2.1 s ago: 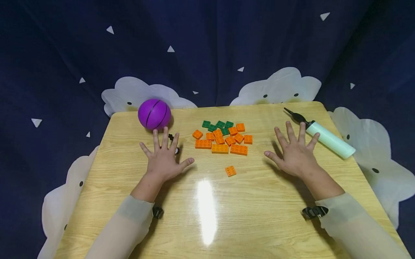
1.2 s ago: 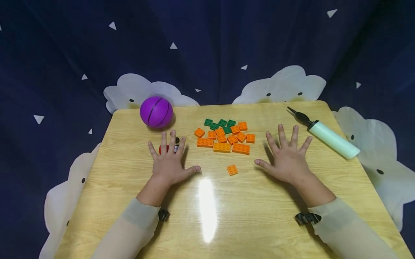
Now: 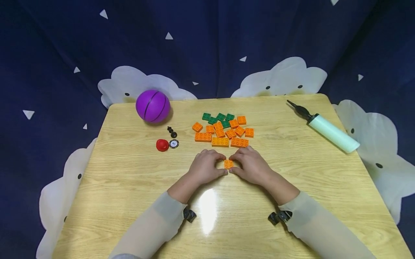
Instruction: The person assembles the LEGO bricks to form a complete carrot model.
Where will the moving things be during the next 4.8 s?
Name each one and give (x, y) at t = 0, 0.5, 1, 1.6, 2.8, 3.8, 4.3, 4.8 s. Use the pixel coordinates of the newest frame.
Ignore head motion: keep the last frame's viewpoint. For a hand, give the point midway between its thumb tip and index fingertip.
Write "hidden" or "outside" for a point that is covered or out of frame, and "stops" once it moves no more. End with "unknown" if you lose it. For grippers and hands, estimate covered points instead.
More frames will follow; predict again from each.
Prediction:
long orange brick: (240, 142) (240, 142) (240, 142) (240, 143) (236, 149) (226, 158) (226, 161) (226, 162)
right hand: (231, 164) (229, 163) (233, 155) (241, 143) (239, 148) (230, 158) (229, 161) (230, 162)

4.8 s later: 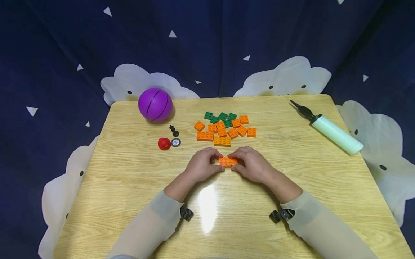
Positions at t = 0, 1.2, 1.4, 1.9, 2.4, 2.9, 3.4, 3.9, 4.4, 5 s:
long yellow-orange brick: (222, 142) (222, 142) (222, 142) (222, 141) (221, 143) (225, 145) (229, 148) (235, 151) (237, 155) (237, 158)
right hand: (231, 161) (232, 146) (231, 144) (226, 142) (225, 142) (228, 144) (233, 147) (238, 151) (240, 156) (240, 159)

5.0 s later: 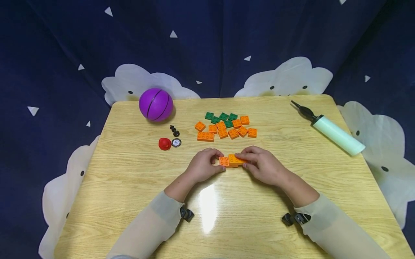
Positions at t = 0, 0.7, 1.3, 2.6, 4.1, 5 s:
long orange brick: (206, 136) (206, 136) (206, 136) (207, 137) (207, 140) (209, 146)
left hand: (226, 163) (227, 163) (227, 162) (209, 143) (207, 141) (209, 147)

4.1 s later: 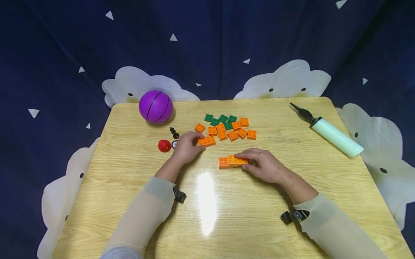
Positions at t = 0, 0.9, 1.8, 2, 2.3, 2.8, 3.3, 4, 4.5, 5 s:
long orange brick: (206, 142) (209, 148) (215, 156) (217, 157) stops
left hand: (206, 142) (208, 149) (215, 156) (216, 158) (218, 159) (221, 160) stops

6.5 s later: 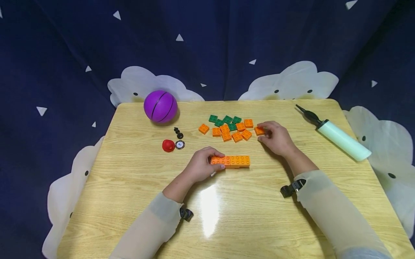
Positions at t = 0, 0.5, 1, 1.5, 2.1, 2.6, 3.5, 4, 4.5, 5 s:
small orange square brick: (259, 131) (260, 130) (260, 133) (257, 138) (251, 143) (248, 148) (246, 151) stops
right hand: (260, 132) (261, 129) (262, 131) (258, 137) (252, 143) (249, 147) (246, 151) (246, 152) (245, 152) (249, 141)

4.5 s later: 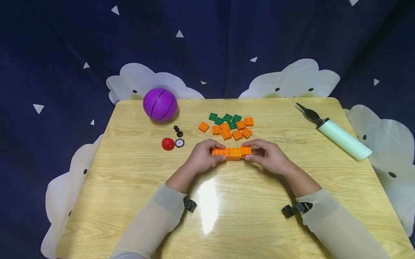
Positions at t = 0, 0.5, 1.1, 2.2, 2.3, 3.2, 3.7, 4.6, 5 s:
small orange square brick: (246, 132) (246, 132) (246, 132) (247, 133) (247, 133) (245, 134) (241, 137) (236, 146) (236, 148)
right hand: (246, 151) (249, 140) (250, 133) (248, 133) (249, 133) (248, 134) (243, 137) (238, 145) (237, 147)

